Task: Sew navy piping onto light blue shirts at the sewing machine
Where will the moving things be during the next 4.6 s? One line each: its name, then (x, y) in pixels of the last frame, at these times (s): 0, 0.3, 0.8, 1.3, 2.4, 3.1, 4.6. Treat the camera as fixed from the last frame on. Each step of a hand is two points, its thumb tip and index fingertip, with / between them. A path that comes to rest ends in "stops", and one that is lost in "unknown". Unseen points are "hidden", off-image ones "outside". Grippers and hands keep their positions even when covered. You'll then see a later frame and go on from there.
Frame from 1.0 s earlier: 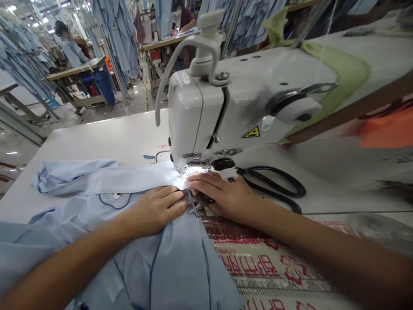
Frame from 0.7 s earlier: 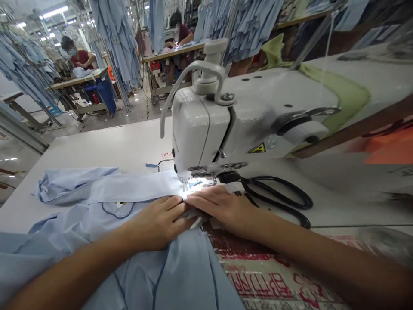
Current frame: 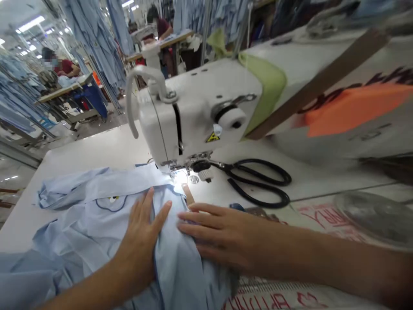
light blue shirt with navy piping: (123, 232) (122, 241) (133, 245) (132, 241) (140, 244) (135, 247) (135, 238)
small metal thread snips: hidden hidden hidden hidden (206, 198) (187, 187) (193, 211)
left hand: (158, 226)/(164, 196) (146, 212)/(161, 193) (126, 253)/(117, 250) (119, 243)/(112, 231) (163, 214)/(176, 211) (174, 211)/(183, 204) (176, 218)/(185, 215)
right hand: (207, 237)/(195, 235) (218, 270)/(188, 257) (215, 303)/(201, 306) (212, 307)/(197, 296) (209, 200)/(189, 187) (192, 185)/(176, 178) (191, 197)/(181, 197)

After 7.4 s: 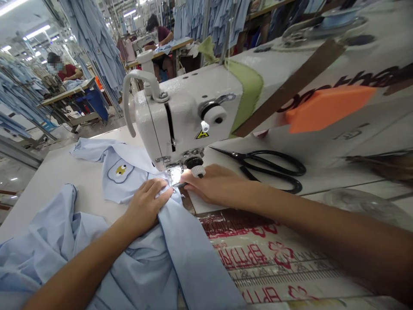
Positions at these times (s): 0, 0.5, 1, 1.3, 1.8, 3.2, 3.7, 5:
light blue shirt with navy piping: (132, 241) (131, 242) (132, 243) (132, 243) (134, 243) (132, 238) (134, 249) (135, 257)
small metal thread snips: hidden (185, 181) (186, 182) (185, 183) (178, 184) (183, 180) (220, 261) (212, 229)
left hand: (165, 198)/(174, 192) (165, 196)/(173, 188) (165, 197)/(172, 188) (165, 196)/(172, 189) (165, 197)/(174, 192) (165, 192)/(168, 195) (169, 206)/(169, 205) (171, 212)/(175, 212)

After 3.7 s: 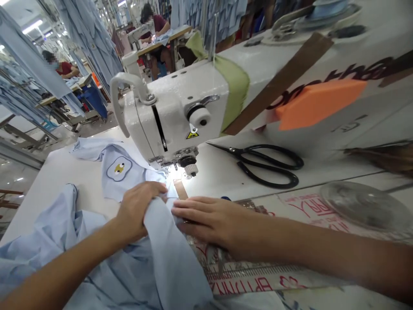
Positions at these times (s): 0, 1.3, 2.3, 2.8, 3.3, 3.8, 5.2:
light blue shirt with navy piping: (132, 245) (134, 253) (130, 243) (128, 237) (132, 227) (134, 234) (95, 290)
small metal thread snips: (215, 255) (208, 224) (202, 216) (203, 221) (204, 219) (203, 227) outside
left hand: (165, 204)/(165, 203) (168, 210)/(172, 209) (168, 209)/(173, 204) (165, 221)/(174, 217) (164, 200)/(172, 191) (166, 197)/(174, 195) (106, 227)/(101, 226)
right hand: (197, 234)/(177, 224) (192, 207)/(180, 204) (196, 200)/(180, 205) (190, 206)/(182, 208) (189, 199)/(186, 202) (187, 206)/(188, 209) outside

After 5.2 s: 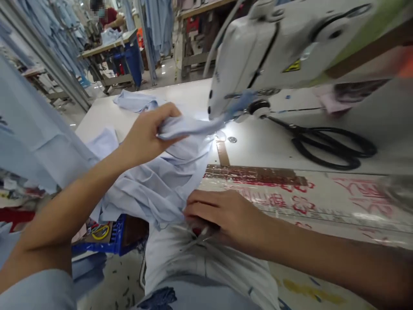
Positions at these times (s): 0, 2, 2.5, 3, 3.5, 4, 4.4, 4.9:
light blue shirt with navy piping: (158, 172) (163, 172) (169, 167) (158, 166) (169, 163) stops
small metal thread snips: (203, 232) hidden (247, 200) (242, 204) (239, 208) (249, 173) (244, 173) (242, 172)
left hand: (179, 131)/(176, 129) (223, 201)/(223, 200) (218, 190)/(223, 193) (206, 187)/(213, 185) (203, 189)/(207, 188) (213, 190)/(213, 191) (213, 188)/(214, 189) (213, 184)/(215, 187)

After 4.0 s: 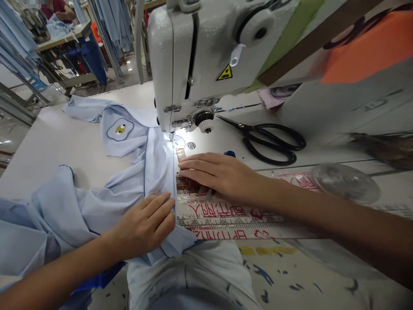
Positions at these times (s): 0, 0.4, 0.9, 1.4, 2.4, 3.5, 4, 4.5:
light blue shirt with navy piping: (126, 194) (126, 193) (124, 191) (123, 201) (124, 190) (113, 192) (84, 212) (104, 207)
small metal thread snips: (203, 191) (200, 189) (198, 189) (200, 189) (222, 158) hidden (129, 177) (209, 264)
left hand: (171, 219)/(173, 217) (171, 216)/(173, 215) (170, 211)/(174, 212) (174, 223)/(182, 227) (160, 161)/(164, 155) (122, 148)/(132, 148) (108, 191)/(102, 187) (81, 239)/(93, 235)
right hand: (194, 177)/(180, 173) (190, 176)/(176, 174) (188, 175)/(174, 172) (191, 177)/(179, 174) (208, 162)/(192, 158) (160, 218)/(156, 208) (125, 138)/(125, 148) (189, 239)/(181, 231)

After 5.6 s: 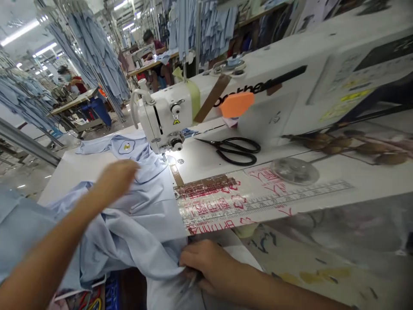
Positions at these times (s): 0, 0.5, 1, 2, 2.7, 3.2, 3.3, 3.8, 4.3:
light blue shirt with navy piping: (126, 211) (126, 206) (127, 201) (132, 199) (135, 196) (130, 190) (130, 190) (130, 196) (132, 193)
small metal thread snips: (192, 274) hidden hidden (202, 200) (192, 190) (190, 184) (188, 187) (192, 187) (185, 178)

